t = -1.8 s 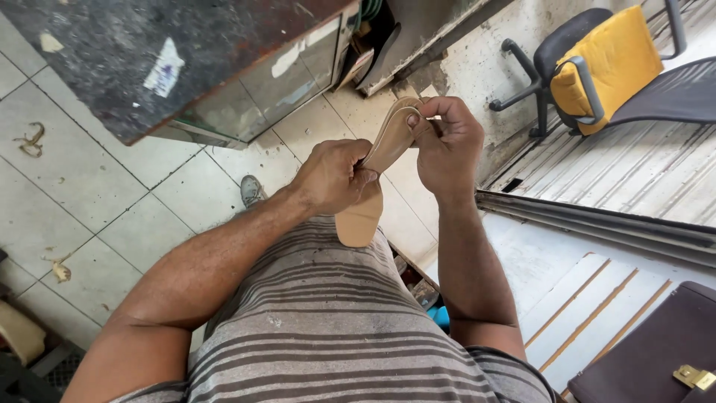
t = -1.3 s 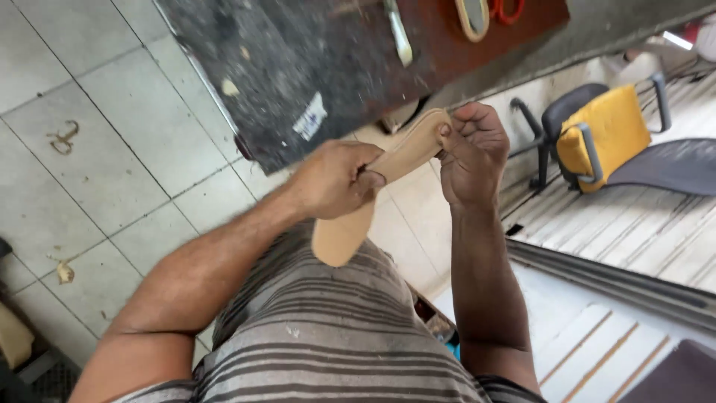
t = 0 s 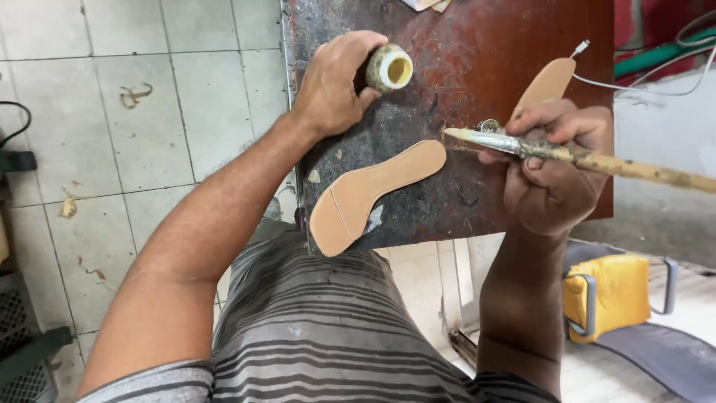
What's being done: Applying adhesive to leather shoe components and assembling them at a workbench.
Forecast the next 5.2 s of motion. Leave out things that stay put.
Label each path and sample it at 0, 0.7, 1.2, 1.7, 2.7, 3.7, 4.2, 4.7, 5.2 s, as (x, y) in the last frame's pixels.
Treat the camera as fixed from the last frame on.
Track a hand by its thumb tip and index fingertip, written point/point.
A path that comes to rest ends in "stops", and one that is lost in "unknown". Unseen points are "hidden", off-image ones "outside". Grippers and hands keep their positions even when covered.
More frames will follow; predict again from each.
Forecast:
long wooden glue brush: (593, 161) (469, 115) (518, 63) (520, 125) (524, 239) (512, 177) (498, 191) (504, 185) (512, 224)
glue jar with white rim: (386, 69) (378, 76) (378, 56) (371, 74) stops
left hand: (382, 87)/(381, 41) (378, 97)/(373, 46) (380, 92)/(364, 34) (356, 117)/(378, 80) (371, 213)/(358, 210) (347, 223)/(345, 219) (348, 224)/(341, 224) (345, 225)/(342, 220) (343, 221)/(338, 220)
right hand: (529, 161)/(551, 142) (381, 73)/(388, 71) (474, 47)/(468, 50) unknown

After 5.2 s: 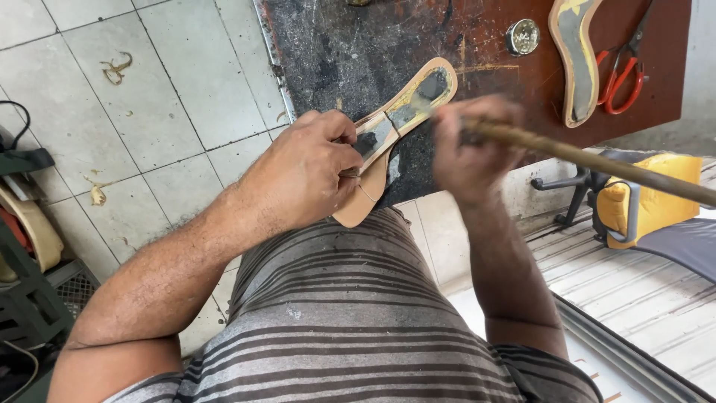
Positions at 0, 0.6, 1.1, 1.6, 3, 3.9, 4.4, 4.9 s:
tan layered leather sole: (386, 134) (384, 134) (388, 133) (388, 149) (403, 178) (463, 311) (471, 318) (466, 315)
long wooden glue brush: (565, 153) (516, 36) (500, 33) (503, 138) stops
left hand: (359, 177)/(354, 177) (396, 114)/(413, 38) (398, 111)/(410, 68) (398, 134)/(412, 105) (365, 267)/(357, 232) (469, 329)/(463, 321) (477, 320)/(478, 310) (469, 305)/(470, 301)
right hand: (461, 94)/(467, 110) (487, 79)/(501, 81) (502, 66)/(516, 55) (447, 92)/(464, 76) (458, 252)/(456, 243) (469, 313)/(477, 308) (477, 304)/(484, 303) (477, 299)/(483, 301)

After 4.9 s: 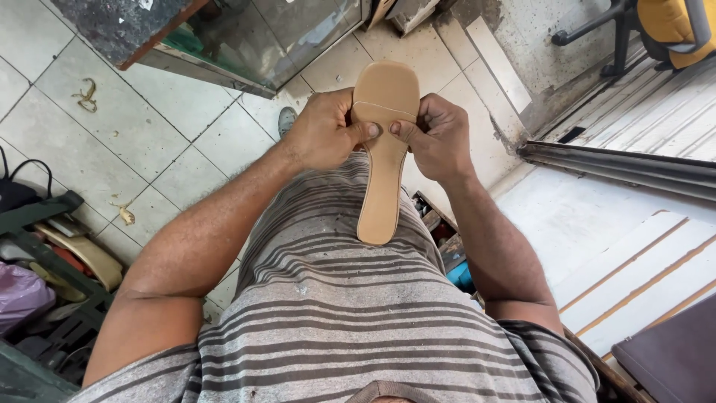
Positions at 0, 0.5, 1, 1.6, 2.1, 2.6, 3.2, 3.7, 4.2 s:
tan layered leather sole: (385, 148) (372, 137) (369, 135) (372, 79) (361, 97) (369, 131) outside outside outside
left hand: (373, 128)/(373, 123) (371, 91)/(357, 115) (365, 87)/(338, 111) (355, 58)/(346, 78) (364, 97)/(358, 96) (363, 117)/(364, 115) (32, 13)/outside outside outside
right hand: (390, 122)/(404, 124) (386, 95)/(394, 112) (364, 117)/(370, 101) (422, 100)/(416, 68) (383, 137)/(384, 138) (381, 112)/(399, 108) outside outside outside

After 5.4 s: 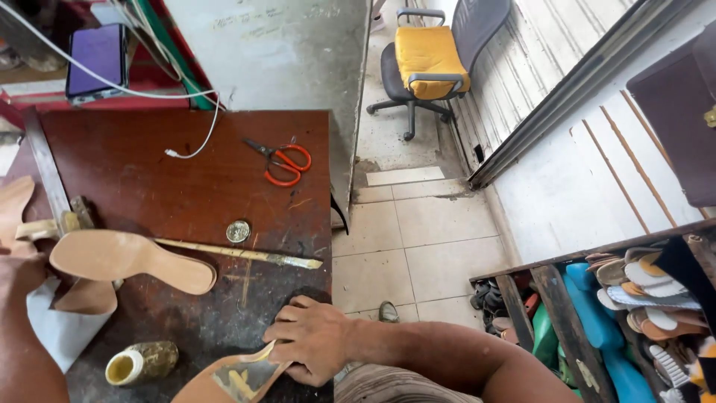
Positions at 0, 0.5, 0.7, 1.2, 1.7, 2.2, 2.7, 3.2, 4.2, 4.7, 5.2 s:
tan sole with grey shank: (229, 378) (236, 379) (225, 376) (237, 371) (237, 371) (237, 371) (284, 369) (274, 375) (270, 395) (272, 389) outside
thin tan leather insole cover: hidden hidden hidden (178, 372) (300, 231) (246, 353) (295, 388) (283, 386) (279, 402) (280, 395) outside
right hand: (280, 364)/(276, 357) (284, 369)/(271, 358) (273, 355)/(255, 348) outside/(249, 371) (326, 251)/(304, 225) (280, 351)/(250, 340) (303, 376)/(297, 362) (282, 351)/(267, 338) (296, 367)/(275, 375) (296, 356)/(280, 370) outside

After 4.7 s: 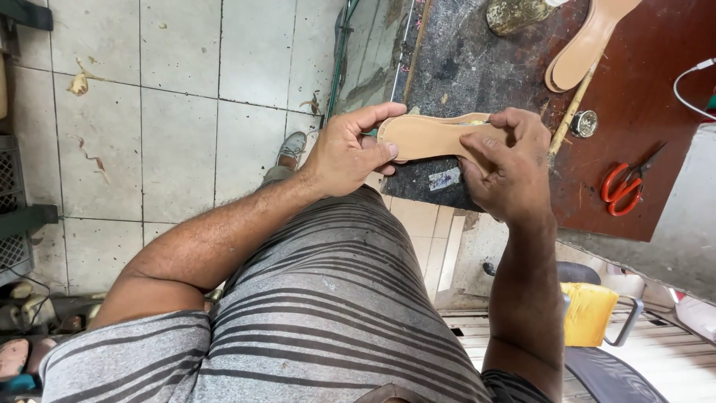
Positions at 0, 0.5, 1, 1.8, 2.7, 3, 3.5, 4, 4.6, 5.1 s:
tan sole with grey shank: (461, 134) (464, 153) (432, 187) (437, 197) (445, 170) (452, 171) (458, 168) (450, 173) (448, 173) (452, 185)
thin tan leather insole cover: (442, 139) (458, 142) (450, 186) (444, 189) (449, 158) (457, 159) (462, 156) (453, 160) (451, 161) (459, 172)
left hand: (391, 149)/(397, 111) (424, 103)/(442, 79) (464, 136)/(491, 97) (472, 148)/(496, 120) (474, 140)/(485, 81) (482, 143)/(496, 78) (489, 140)/(494, 71) (490, 126)/(477, 87) (476, 91)/(457, 96) (493, 128)/(483, 109)
right hand: (464, 160)/(466, 144) (442, 160)/(469, 124) (458, 190)/(482, 174) (463, 175)/(479, 170) (451, 190)/(458, 191) (455, 184)/(456, 188) (463, 178)/(477, 171) (460, 181)/(474, 181) (457, 181)/(472, 179) (459, 181)/(472, 189)

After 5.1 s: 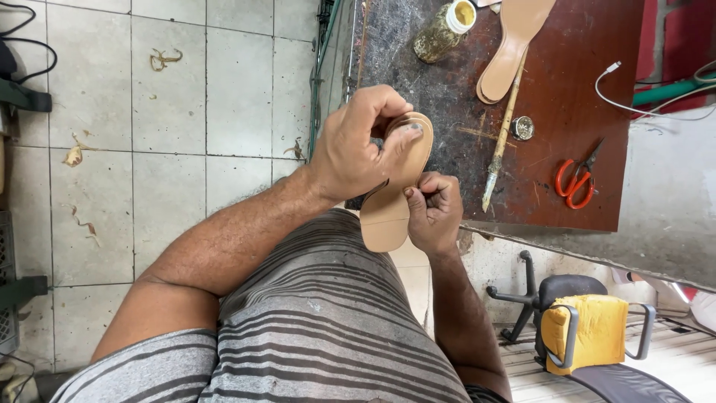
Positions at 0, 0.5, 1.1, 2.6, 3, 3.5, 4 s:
tan sole with grey shank: (397, 185) (397, 183) (392, 185) (391, 175) (386, 170) (420, 176) (423, 139)
thin tan leather insole cover: (403, 174) (400, 173) (394, 173) (391, 163) (382, 160) (407, 184) (409, 158)
left hand: (413, 125)/(401, 110) (418, 142)/(401, 92) (408, 121)/(401, 103) (389, 122)/(387, 105) (373, 115)/(367, 96) (386, 189)/(400, 148) (420, 139)/(413, 155)
right hand: (412, 187)/(425, 192) (415, 186)/(427, 198) (408, 187)/(423, 190) (390, 183)/(403, 162) (389, 183)/(407, 157) (446, 171)/(452, 150) (509, 128)/(545, 116)

